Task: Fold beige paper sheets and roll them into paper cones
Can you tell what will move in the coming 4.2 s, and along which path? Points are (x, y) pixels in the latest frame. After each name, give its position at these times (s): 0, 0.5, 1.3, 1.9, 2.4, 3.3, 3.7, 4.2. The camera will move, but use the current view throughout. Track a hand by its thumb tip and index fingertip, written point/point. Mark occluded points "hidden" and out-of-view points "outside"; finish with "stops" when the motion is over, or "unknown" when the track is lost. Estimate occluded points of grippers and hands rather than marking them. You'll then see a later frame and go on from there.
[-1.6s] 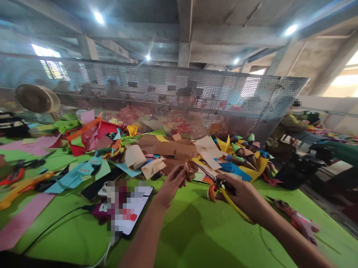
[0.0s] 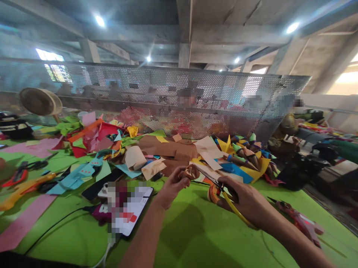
yellow-handled scissors: (221, 188) (222, 188) (222, 189) (224, 191) (215, 165) (210, 163) stops
left hand: (190, 178)/(190, 170) (189, 177)/(192, 173) (187, 175)/(192, 181) (187, 176)/(192, 181) (199, 185)/(197, 174) (199, 185)/(197, 179) (199, 183)/(195, 175) (199, 184)/(196, 178)
right hand: (217, 198)/(216, 182) (217, 198)/(215, 182) (219, 200)/(217, 184) (221, 198)/(219, 186) (223, 169)/(216, 161) (198, 180)/(191, 177) (205, 180)/(198, 177) (199, 188)/(194, 183)

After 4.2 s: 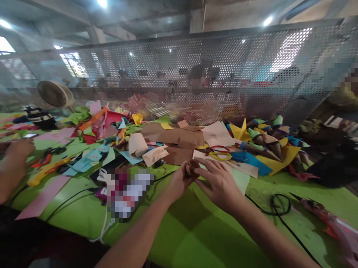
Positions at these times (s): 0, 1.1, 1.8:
left hand: (200, 174)/(197, 167) (197, 167)/(195, 164) (198, 168)/(194, 164)
right hand: (199, 178)/(193, 173) (225, 165)/(223, 164) (222, 175)/(217, 174)

